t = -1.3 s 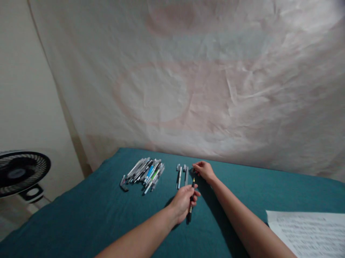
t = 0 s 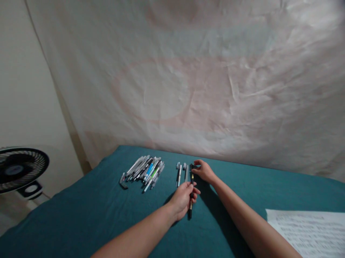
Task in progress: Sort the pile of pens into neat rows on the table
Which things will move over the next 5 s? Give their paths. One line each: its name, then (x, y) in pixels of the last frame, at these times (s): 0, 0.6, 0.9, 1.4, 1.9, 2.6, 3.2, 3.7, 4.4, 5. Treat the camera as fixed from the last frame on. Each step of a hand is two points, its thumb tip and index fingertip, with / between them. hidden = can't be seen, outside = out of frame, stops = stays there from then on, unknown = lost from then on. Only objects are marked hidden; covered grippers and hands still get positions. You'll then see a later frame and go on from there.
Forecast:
right hand: (193, 170)/(194, 163) (193, 175)/(196, 183) (197, 175)/(199, 181) (197, 175)/(193, 177) (197, 175)/(194, 178) (197, 175)/(194, 177) (197, 174)/(194, 176) (197, 175)/(196, 177) (194, 172)/(193, 172) (195, 172)/(194, 172)

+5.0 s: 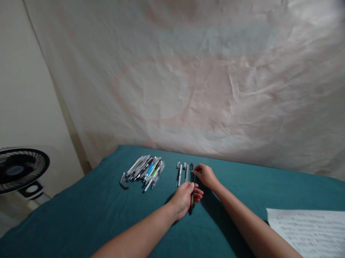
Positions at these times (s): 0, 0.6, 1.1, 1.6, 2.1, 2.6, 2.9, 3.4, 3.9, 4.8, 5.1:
black pen barrel: (192, 196) (193, 197) (193, 199) (191, 197) (191, 193) (199, 175) (195, 176) (195, 180) (194, 179) (198, 174) (198, 174)
thin dark ink refill: (195, 178) (195, 178) (201, 170) (195, 175) hidden hidden hidden hidden hidden hidden hidden
left hand: (194, 183)/(197, 186) (195, 184)/(198, 187) (197, 185)/(200, 189) (192, 183)/(196, 187) (191, 179)/(196, 183) (186, 174)/(189, 178) (167, 172)/(166, 170) (159, 170)/(161, 170) (161, 173)/(162, 175) (215, 185)/(213, 189) (220, 191)/(215, 193)
right hand: (195, 172)/(194, 172) (198, 172)/(195, 173) (201, 156)/(202, 159) (195, 166)/(196, 171) (190, 177)/(193, 183) (196, 167)/(199, 172) (194, 168)/(197, 172) (196, 175)/(198, 181) (196, 177)/(197, 182) (214, 171)/(211, 176) (216, 172)/(215, 178)

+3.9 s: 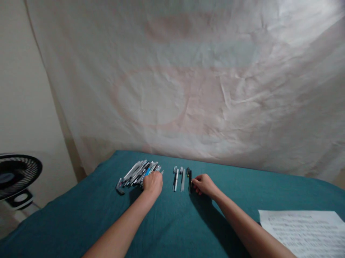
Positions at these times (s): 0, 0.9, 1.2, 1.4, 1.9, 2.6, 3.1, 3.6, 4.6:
left hand: (158, 178)/(159, 180) (209, 188)/(208, 193) (214, 194)/(211, 196) (213, 194)/(210, 196) (212, 196)/(210, 198) (212, 195)/(210, 198) stops
right hand: (192, 181)/(193, 186) (209, 175)/(206, 179) (210, 176)/(210, 182) (211, 176)/(210, 183) (211, 177)/(212, 184) (212, 177)/(211, 183) (212, 175)/(208, 178) stops

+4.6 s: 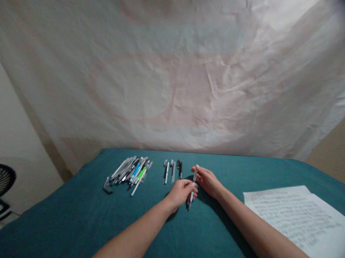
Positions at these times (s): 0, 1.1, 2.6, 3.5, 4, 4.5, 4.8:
translucent gray pen top: (195, 174) (195, 175) (200, 165) (184, 163) stops
thin dark ink refill: hidden hidden (196, 177) (189, 171) stops
left hand: (197, 184)/(198, 188) (196, 184)/(198, 187) (197, 185)/(196, 184) (192, 181)/(192, 180) stops
right hand: (198, 168)/(194, 171) (198, 169)/(194, 169) (201, 157)/(200, 158) (184, 158)/(187, 162) (190, 169)/(189, 173) (187, 166)/(188, 168) (187, 166)/(189, 169)

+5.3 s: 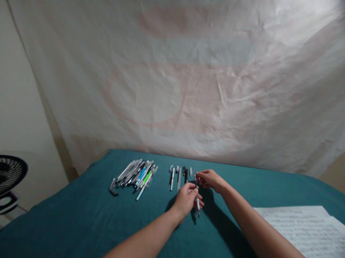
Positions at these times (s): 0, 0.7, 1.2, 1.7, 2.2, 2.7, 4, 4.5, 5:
gray and white pen barrel: (198, 204) (198, 205) (199, 204) (194, 192) (196, 186) (193, 186) (192, 183) stops
left hand: (198, 189)/(198, 188) (200, 190)/(200, 190) (200, 188)/(199, 188) (188, 180)/(188, 177) (184, 178)/(181, 173) (184, 179)/(183, 176) (185, 178)/(184, 173) (155, 171)/(154, 173) (157, 174)/(156, 176)
right hand: (196, 174)/(197, 179) (197, 167)/(198, 172) (194, 174)/(196, 178) (195, 185)/(196, 192) (194, 184)/(195, 184) (192, 184)/(195, 181) (198, 180)/(195, 178) (202, 179)/(199, 177) (203, 178)/(199, 177)

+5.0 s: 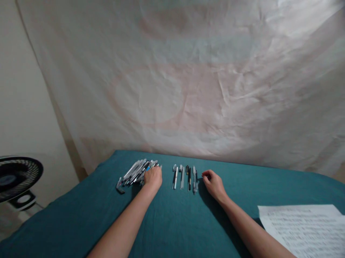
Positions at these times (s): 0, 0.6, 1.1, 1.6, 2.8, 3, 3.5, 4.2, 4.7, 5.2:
clear plastic pen: (160, 168) (195, 184) (204, 184) (204, 186) (205, 190) stops
left hand: (161, 173)/(160, 174) (199, 182)/(199, 180) (207, 185)/(207, 190) (205, 187)/(207, 192) (205, 188)/(209, 191) (205, 188)/(209, 192) (205, 188)/(210, 192) (205, 188)/(210, 192) stops
right hand: (206, 177)/(203, 175) (206, 168)/(203, 173) (210, 168)/(210, 175) (209, 171)/(212, 178) (209, 169)/(205, 171) (208, 171)/(207, 175) (208, 171)/(207, 175) (208, 172)/(205, 174) (208, 170)/(207, 173) (211, 168)/(208, 167)

